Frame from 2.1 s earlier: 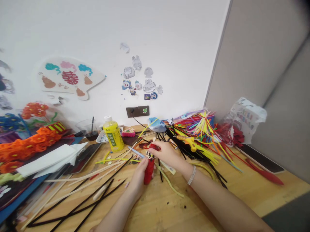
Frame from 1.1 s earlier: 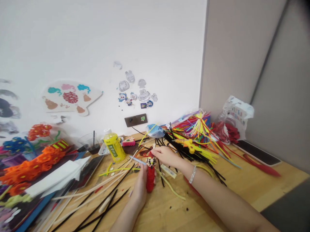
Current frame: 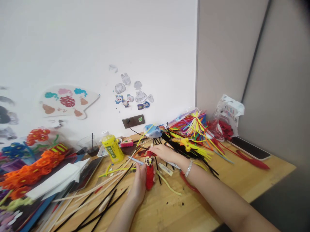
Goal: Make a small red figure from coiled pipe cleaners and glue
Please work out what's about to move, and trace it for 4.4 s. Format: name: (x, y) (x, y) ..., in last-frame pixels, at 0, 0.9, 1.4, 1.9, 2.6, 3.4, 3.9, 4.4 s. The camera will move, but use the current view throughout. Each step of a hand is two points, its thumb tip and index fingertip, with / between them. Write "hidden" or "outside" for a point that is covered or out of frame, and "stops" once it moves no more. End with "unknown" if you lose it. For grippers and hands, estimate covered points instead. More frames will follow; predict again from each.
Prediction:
red coiled pipe cleaner body: (150, 177) (139, 172) (124, 169) (136, 173) (147, 180) (148, 177) (145, 174) (138, 166)
pipe cleaner figure head with red hat: (149, 159) (134, 155) (119, 154) (137, 157) (154, 162) (154, 165) (156, 164) (154, 175)
left hand: (140, 162)/(153, 163) (132, 158)/(140, 163) (116, 157)/(125, 162) (137, 159)/(139, 165) (149, 163)/(152, 171) (156, 167)/(155, 171) (147, 165)/(147, 171) (144, 165)/(143, 164)
right hand: (150, 148)/(150, 156) (151, 144)/(146, 139) (160, 149)/(156, 148) (156, 155)/(154, 147) (155, 153)/(154, 158) (152, 157)/(155, 163) (154, 156)/(156, 159) (174, 141)/(178, 139)

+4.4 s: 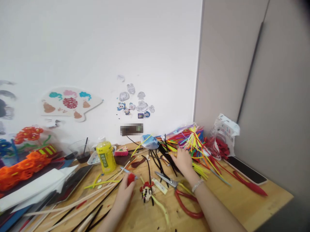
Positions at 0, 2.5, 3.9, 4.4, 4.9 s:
red coiled pipe cleaner body: (131, 179) (171, 147) (171, 144) (174, 148) (172, 148)
yellow hot glue gun: (183, 155) (185, 140) hidden (183, 148) (181, 141)
left hand: (137, 179)/(136, 178) (175, 145)/(174, 144) (177, 142)/(176, 144) (182, 144)/(179, 148) (180, 145)/(178, 148)
right hand: (172, 155)/(175, 153) (186, 141)/(184, 141) unknown

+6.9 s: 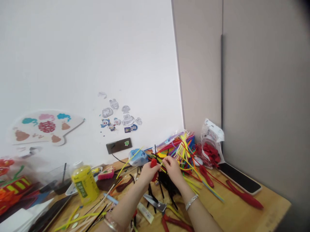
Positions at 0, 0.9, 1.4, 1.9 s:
right hand: (164, 159)/(164, 164) (172, 155)/(171, 157) (162, 162)/(162, 167) (164, 162)/(163, 166)

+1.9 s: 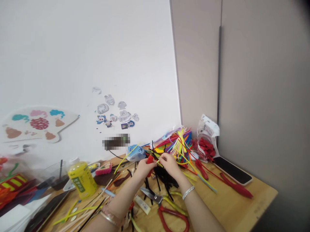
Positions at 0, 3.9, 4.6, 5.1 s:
red coiled pipe cleaner body: (150, 162) (145, 207) (157, 163) (148, 165)
yellow hot glue gun: (159, 151) (161, 158) (165, 154) (176, 147)
left hand: (159, 164)/(157, 163) (155, 192)/(156, 187) (164, 162)/(163, 162) (157, 161)/(157, 161)
right hand: (161, 158)/(160, 162) (163, 154)/(161, 158) (166, 150)/(165, 149) (178, 146)/(176, 148)

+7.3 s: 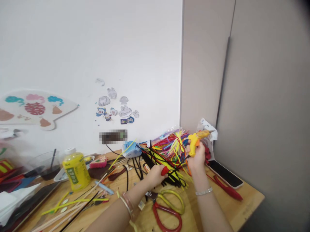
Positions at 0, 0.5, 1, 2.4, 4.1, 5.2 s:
red coiled pipe cleaner body: (164, 171) (165, 169) (126, 166) (100, 215) (109, 219) (103, 221)
yellow hot glue gun: (195, 141) (235, 129) (164, 147) (159, 166) hidden (159, 169)
orange lighter with black top: (147, 168) (147, 168) (147, 168) (147, 168) (147, 168) (115, 217)
left hand: (169, 175)/(168, 172) (169, 173)/(169, 169) (135, 163)/(134, 168) (110, 211)/(111, 212) (119, 215)/(120, 220) (112, 217)/(114, 199)
right hand: (200, 140)/(192, 142) (244, 133)/(237, 127) (158, 152)/(168, 140) (159, 169)/(162, 158) unknown

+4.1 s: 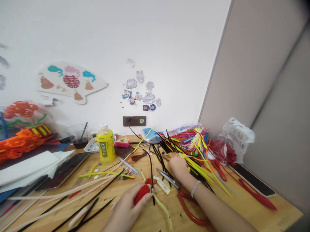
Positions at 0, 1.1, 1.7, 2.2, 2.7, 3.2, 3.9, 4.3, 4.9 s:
red coiled pipe cleaner body: (142, 194) (139, 194) (137, 182) (140, 183) (139, 184) (140, 184) (140, 185) stops
orange lighter with black top: (166, 156) (153, 194) (161, 181) (159, 184) (159, 183) (161, 182) (163, 181) (163, 183) (163, 183)
left hand: (151, 193)/(150, 197) (149, 193)/(146, 177) (141, 182)/(141, 175) (142, 185)/(142, 179) (142, 185)/(143, 179) (142, 185)/(143, 179) (142, 184)/(144, 181) stops

